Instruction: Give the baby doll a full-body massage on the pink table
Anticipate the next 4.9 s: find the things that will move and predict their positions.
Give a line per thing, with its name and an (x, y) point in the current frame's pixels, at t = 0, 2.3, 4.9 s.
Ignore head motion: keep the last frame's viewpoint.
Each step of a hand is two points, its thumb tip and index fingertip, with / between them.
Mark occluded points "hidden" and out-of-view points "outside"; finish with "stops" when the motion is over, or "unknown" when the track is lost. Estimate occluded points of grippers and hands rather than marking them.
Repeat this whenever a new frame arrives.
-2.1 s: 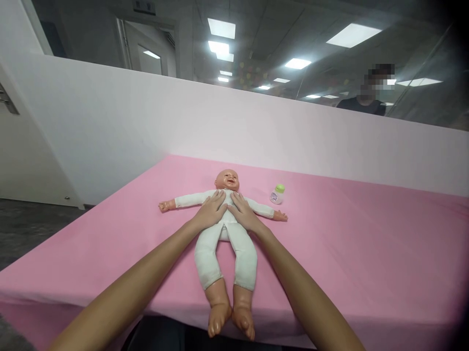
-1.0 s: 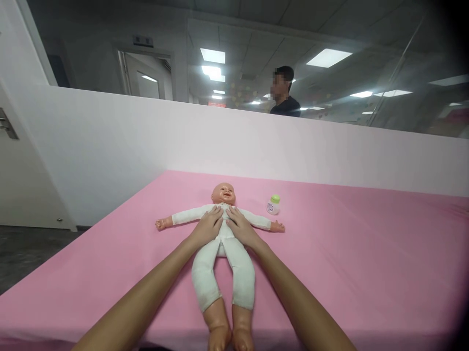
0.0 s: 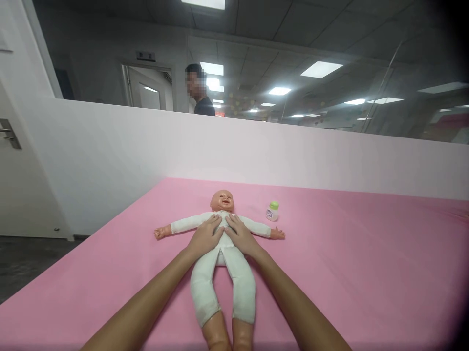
left hand: (223, 226)/(224, 216) (197, 209)/(191, 206) (194, 215)/(187, 211)
right hand: (224, 226)/(225, 214) (252, 213)/(268, 196) unknown

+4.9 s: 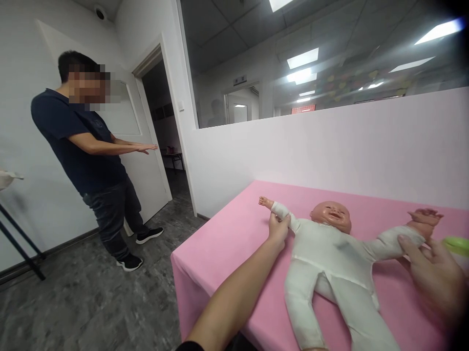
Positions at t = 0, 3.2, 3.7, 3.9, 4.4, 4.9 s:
left hand: (293, 215)/(282, 209) (317, 228)/(314, 239) (320, 232)/(320, 234) stops

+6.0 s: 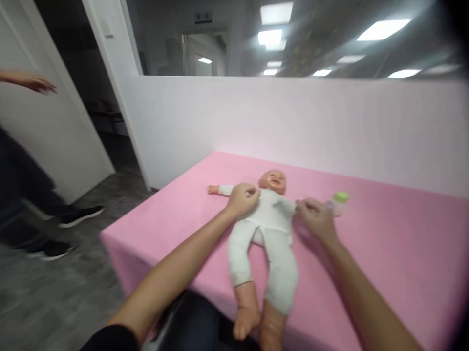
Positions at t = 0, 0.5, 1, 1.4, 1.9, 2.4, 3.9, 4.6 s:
left hand: (260, 192)/(259, 199) (266, 200)/(266, 197) (249, 192)/(246, 189) (247, 190)/(241, 192) unknown
right hand: (299, 203)/(300, 212) (288, 202)/(286, 197) (307, 201)/(305, 197) (304, 203)/(301, 210) (302, 198)/(311, 196) (310, 194)/(317, 191) (304, 198)/(307, 196) (313, 193)/(311, 196)

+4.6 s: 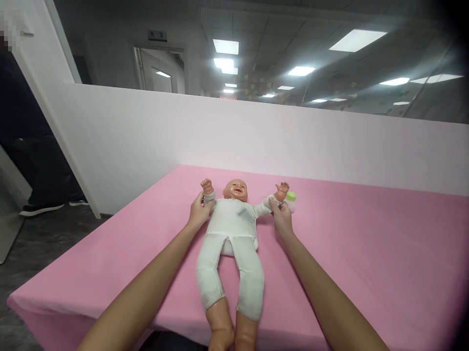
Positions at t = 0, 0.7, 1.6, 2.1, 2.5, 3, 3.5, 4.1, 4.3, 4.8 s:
left hand: (214, 201)/(212, 198) (213, 201)/(212, 198) (214, 199)/(215, 199) (217, 208)/(220, 203) (210, 205)/(218, 196) (210, 202)/(214, 196) (206, 199)/(208, 195) (210, 200)/(212, 196) (214, 207)/(223, 198) (209, 206)/(219, 196)
right hand: (270, 199)/(270, 202) (263, 207)/(263, 200) (264, 204)/(266, 198) (261, 212)/(255, 203) (262, 210)/(259, 201) (263, 208)/(261, 201) (264, 206)/(265, 198) (262, 206)/(262, 203) (256, 212)/(252, 206) (261, 211)/(257, 203)

